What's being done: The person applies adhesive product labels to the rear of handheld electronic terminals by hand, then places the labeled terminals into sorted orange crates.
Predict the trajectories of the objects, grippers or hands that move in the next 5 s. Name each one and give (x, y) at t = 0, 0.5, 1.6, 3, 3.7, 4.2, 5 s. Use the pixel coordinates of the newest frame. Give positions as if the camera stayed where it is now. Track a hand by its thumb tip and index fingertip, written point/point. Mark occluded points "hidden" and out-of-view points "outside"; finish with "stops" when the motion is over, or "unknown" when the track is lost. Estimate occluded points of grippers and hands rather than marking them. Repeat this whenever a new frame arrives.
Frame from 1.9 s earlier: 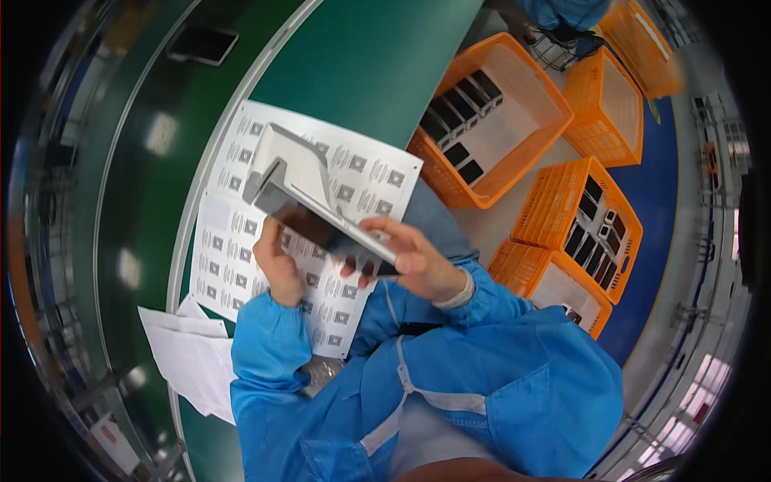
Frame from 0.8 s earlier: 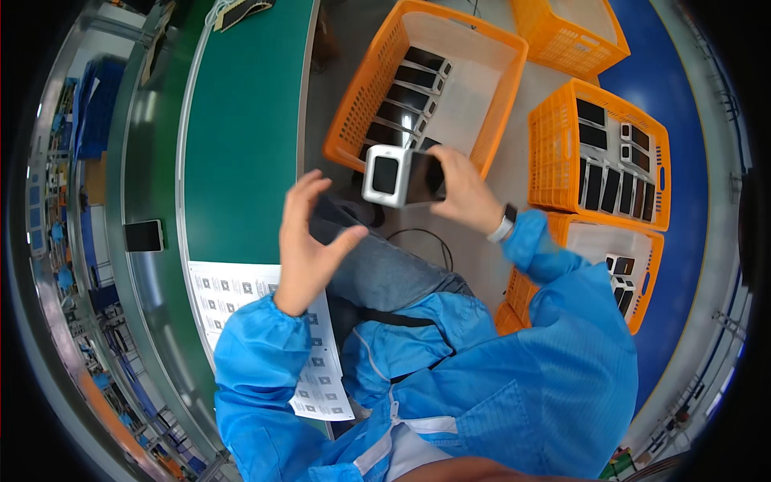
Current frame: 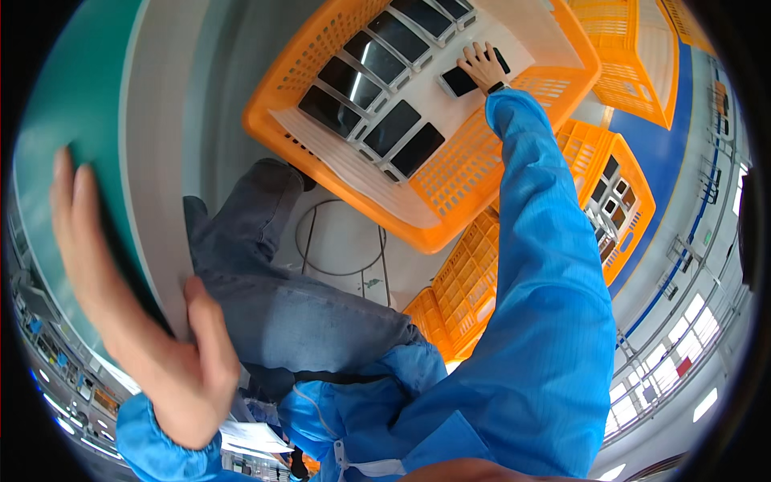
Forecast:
white handheld terminal with black screen: (472, 74) (462, 66) (462, 57) hidden hidden hidden hidden
white handheld terminal with black screen: hidden hidden hidden (54, 321) (169, 463) outside outside
sheet of QR code labels: (212, 391) (212, 391) (212, 391) (212, 391) (220, 392) (229, 359) (199, 422)
left hand: (156, 280)/(82, 167) (185, 303)/(89, 224) (179, 291)/(74, 185) outside (151, 415)/(140, 407) (148, 381)/(135, 370) (142, 456)/(134, 445)
right hand: (472, 68)/(462, 60) (467, 56)/(458, 45) (438, 77)/(478, 65) (77, 322)/(45, 318) (161, 429)/(160, 401) (240, 474)/(221, 439) (169, 461)/(134, 449)

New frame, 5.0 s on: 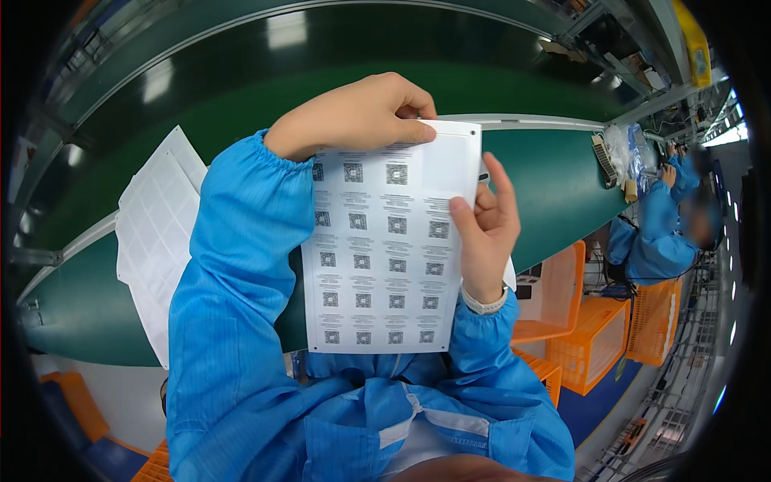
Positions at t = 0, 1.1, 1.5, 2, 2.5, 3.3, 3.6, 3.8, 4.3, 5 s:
white handheld terminal with black screen: (497, 172) (497, 172) (497, 172) (467, 205) (459, 207) (475, 194) stops
sheet of QR code labels: (383, 239) (393, 267) (386, 257) (351, 255) (365, 254) (360, 232) stops
white QR code label: hidden (460, 227) (453, 342) (528, 210) (507, 210) (514, 244) (491, 240) (479, 252) (475, 263) (469, 256)
left hand: (420, 140)/(419, 132) (440, 225)/(490, 205) (403, 204)/(448, 167) (336, 153)/(361, 140) (334, 169)/(392, 111) (497, 253)/(524, 216) (483, 239)/(491, 203) (468, 253)/(473, 213) (443, 261)/(469, 267) (439, 266)/(456, 259)
right hand: (451, 200)/(477, 159) (470, 225)/(491, 209) (487, 339)/(502, 341) (464, 259)/(523, 228) (445, 256)/(499, 226) (513, 250)/(530, 227) (498, 250)/(504, 231) (488, 259)/(487, 254) (485, 262)/(485, 255) (482, 266)/(481, 258)

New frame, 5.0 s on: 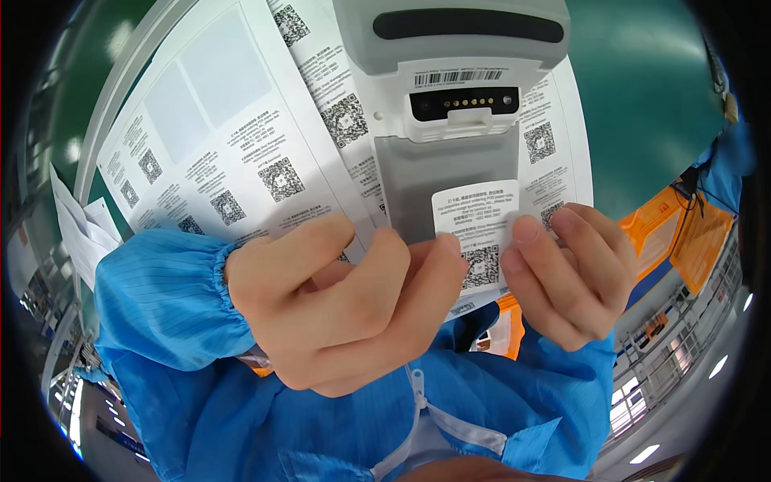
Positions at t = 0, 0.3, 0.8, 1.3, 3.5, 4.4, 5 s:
white QR code label: (477, 236) (471, 230) (465, 224) stops
left hand: (400, 261)/(434, 258) (403, 259)/(429, 253) (414, 258)/(430, 249) (413, 256)/(426, 247) (408, 257)/(425, 249) (409, 254)/(426, 242) (405, 249)/(426, 228)
right hand: (506, 260)/(508, 245) (503, 245)/(511, 240) (501, 239)/(499, 228) (497, 237)/(496, 228) (498, 239)/(499, 226) (496, 238)/(495, 223) (496, 235)/(497, 212)

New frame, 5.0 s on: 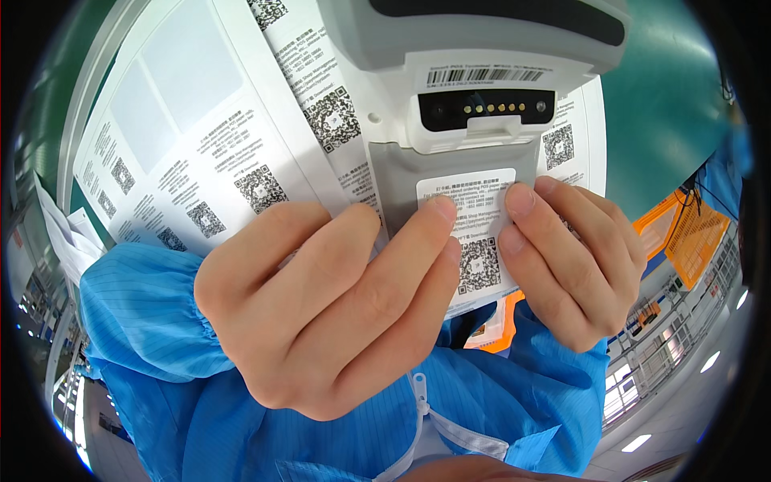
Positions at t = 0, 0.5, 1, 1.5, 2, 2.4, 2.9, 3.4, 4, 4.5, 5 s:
white handheld terminal with black screen: (473, 123) (473, 123) (473, 123) (473, 123) (473, 123) (473, 123) (461, 42) (496, 356) (575, 293) (599, 177) (564, 165)
white QR code label: (470, 231) (466, 199) (471, 172) (472, 182) (469, 208) (469, 208) (481, 151) hidden hidden hidden hidden
left hand: (407, 262)/(432, 244) (376, 255)/(416, 227) (376, 283)/(406, 268) (389, 223)/(437, 182) (402, 291)/(428, 288) (396, 291)/(413, 290) (401, 291)/(413, 291) (406, 379)/(508, 331) (582, 310)/(608, 309) (622, 225)/(665, 233) (592, 176)/(658, 138)
right hand: (505, 243)/(509, 223) (518, 231)/(517, 204) (511, 264)/(505, 251) (517, 239)/(518, 229) (487, 283)/(487, 283) (570, 119)/(548, 24) unknown

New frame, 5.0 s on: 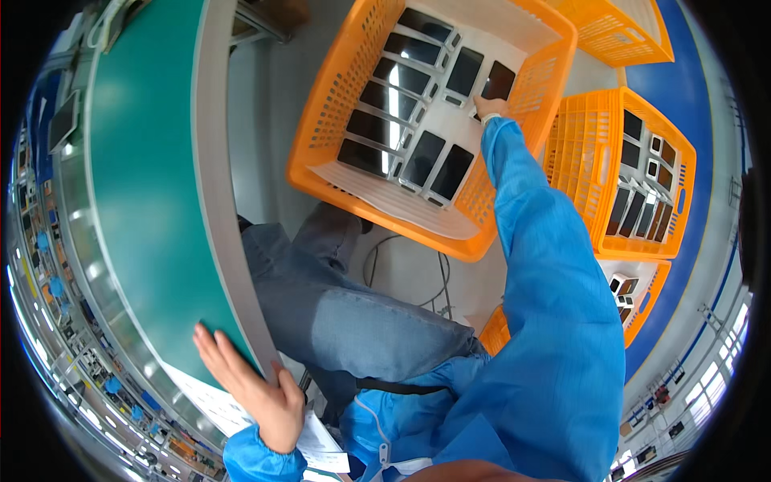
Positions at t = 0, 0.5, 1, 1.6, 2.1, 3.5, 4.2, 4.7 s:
white handheld terminal with black screen: (495, 87) (498, 86) (494, 87) (551, 159) hidden hidden hidden hidden
white foam sheet: hidden hidden hidden (574, 411) (574, 411) (577, 440) (595, 414) (563, 406)
left hand: (263, 374)/(214, 330) (274, 375)/(205, 346) (261, 378)/(207, 334) (217, 234)/(183, 176) (199, 153)/(182, 96) (198, 145)/(183, 89) (204, 144)/(187, 89) (196, 146)/(179, 89)
right hand: (474, 94)/(494, 106) (475, 95)/(510, 103) (467, 102)/(504, 105) (527, 250)/(570, 231) (523, 369)/(540, 372) (608, 460)/(608, 462) (585, 458)/(576, 459) (534, 411)/(530, 402)

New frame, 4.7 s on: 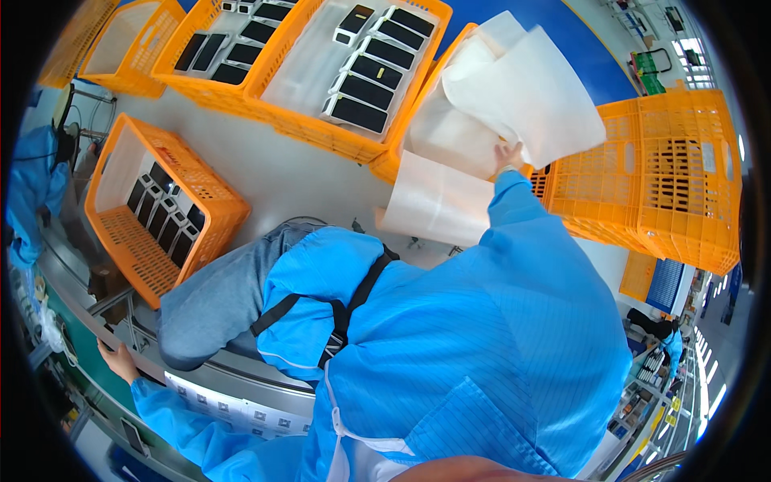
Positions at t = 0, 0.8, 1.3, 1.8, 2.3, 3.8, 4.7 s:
white foam sheet: (528, 96) (515, 111) (523, 109) (519, 116) (484, 139) stops
white foam sheet: (482, 51) (482, 51) (482, 51) (482, 51) (480, 44) (478, 52) (471, 62)
left hand: (116, 343)/(95, 335) (125, 357)/(101, 343) (124, 353)/(101, 340) (123, 354)/(100, 342) (124, 363)/(101, 350) stops
right hand: (523, 139)/(517, 141) (434, 90)/(433, 95) (454, 73)/(455, 80) (450, 132)/(459, 135) (472, 56)/(479, 43) (474, 50)/(484, 37) (503, 21)/(503, 24)

